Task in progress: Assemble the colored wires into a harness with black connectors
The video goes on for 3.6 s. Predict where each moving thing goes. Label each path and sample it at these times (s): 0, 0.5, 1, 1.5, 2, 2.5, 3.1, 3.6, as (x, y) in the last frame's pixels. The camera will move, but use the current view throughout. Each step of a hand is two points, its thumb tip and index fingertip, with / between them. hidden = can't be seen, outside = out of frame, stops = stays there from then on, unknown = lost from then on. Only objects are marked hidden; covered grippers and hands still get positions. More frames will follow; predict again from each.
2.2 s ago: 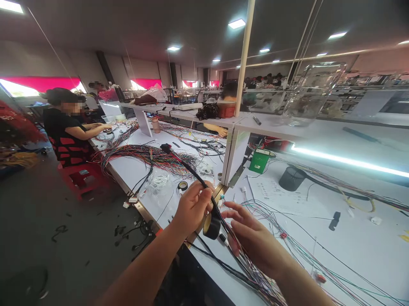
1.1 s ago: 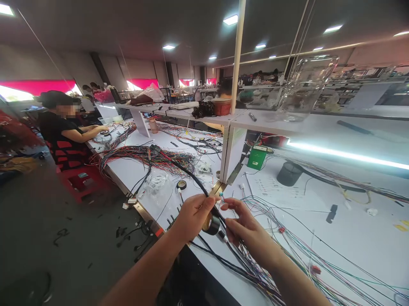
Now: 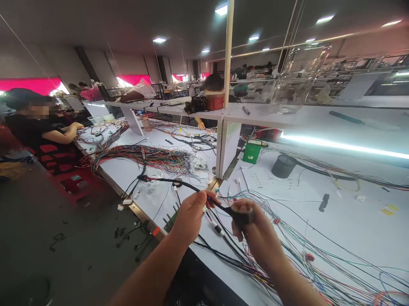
colored wire harness with black taped branches: (246, 234) (249, 243) (259, 252) (260, 252) (255, 240) (251, 240) (251, 235) (253, 242)
roll of black tape: (243, 216) (227, 209) (214, 213) (218, 221) (214, 222) (221, 213) (234, 202) (215, 213)
left hand: (202, 190)/(214, 195) (218, 203)/(226, 202) (211, 195)/(218, 197) (217, 205)/(227, 206) (209, 196)/(215, 199) (207, 207)/(216, 203) (192, 188)/(198, 188) (214, 204)/(222, 206)
right hand: (234, 213)/(229, 208) (223, 215)/(223, 215) (242, 246)/(238, 246) (233, 238)/(226, 227) (223, 223)/(221, 203) (220, 213)/(215, 211) (233, 206)/(229, 201) (220, 215)/(217, 214)

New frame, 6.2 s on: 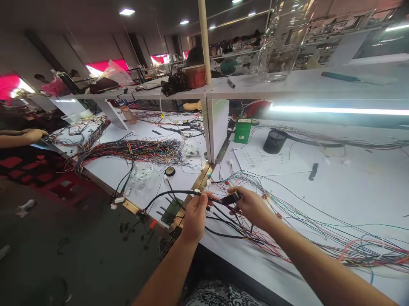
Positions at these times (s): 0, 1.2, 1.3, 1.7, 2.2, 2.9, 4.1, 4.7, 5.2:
colored wire harness with black taped branches: (246, 226) (254, 226) (252, 226) (252, 221) (253, 221) (255, 216) (258, 218) (258, 223) (258, 222)
roll of black tape: (231, 199) (219, 207) (217, 207) (218, 209) (219, 211) (225, 211) (229, 202) (229, 210) (242, 211)
left hand: (205, 195)/(212, 194) (219, 191)/(224, 197) (218, 191)/(222, 198) (218, 194)/(220, 200) (215, 195)/(219, 198) (216, 190)/(220, 193) (232, 188)/(235, 190) (231, 190)/(232, 198) (232, 198)/(234, 202)
right hand: (234, 205)/(225, 199) (244, 224)/(248, 229) (245, 224)/(253, 230) (230, 211)/(231, 211) (229, 208)/(217, 205) (240, 208)/(228, 196) (245, 202)/(237, 192) (240, 210)/(239, 209) (252, 211)/(242, 205)

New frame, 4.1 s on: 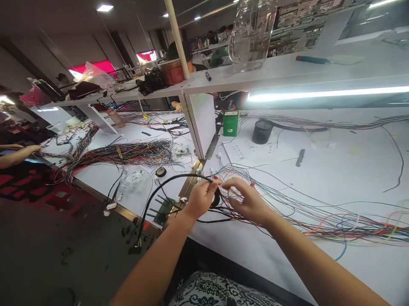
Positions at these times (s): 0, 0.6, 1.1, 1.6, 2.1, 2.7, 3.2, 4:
colored wire harness with black taped branches: (243, 211) (245, 215) (244, 215) (244, 216) (250, 212) (249, 214) (253, 212) (249, 216)
roll of black tape: (215, 198) (217, 206) (229, 206) (222, 195) (220, 205) (228, 195) (226, 201) (238, 203)
left hand: (216, 184)/(221, 186) (217, 186)/(220, 193) (217, 194)/(221, 198) (225, 207)/(227, 208) (227, 188)/(228, 193) (224, 203)/(228, 203) (230, 198)/(231, 201) (222, 197)/(223, 199)
right hand: (231, 197)/(222, 188) (228, 205)/(226, 203) (239, 204)/(228, 200) (220, 194)/(218, 193) (226, 210)/(220, 202) (225, 195)/(221, 193) (235, 206)/(234, 203) (242, 207)/(235, 200)

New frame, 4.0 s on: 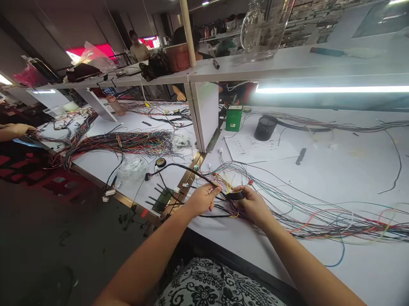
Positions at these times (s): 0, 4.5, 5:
colored wire harness with black taped branches: (246, 208) (225, 197) (225, 197)
left hand: (221, 188)/(222, 191) (188, 142)/(186, 139) (166, 139)/(174, 136)

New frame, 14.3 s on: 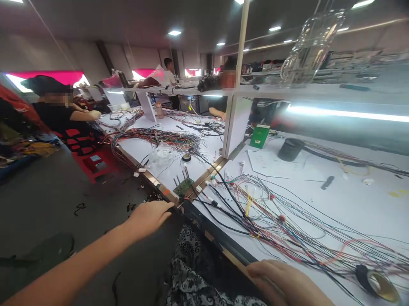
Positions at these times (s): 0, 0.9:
colored wire harness with black taped branches: (259, 228) (254, 217)
left hand: (168, 214)/(173, 210) (234, 221)/(236, 208)
right hand: (261, 274)/(251, 273) (234, 192)/(226, 190)

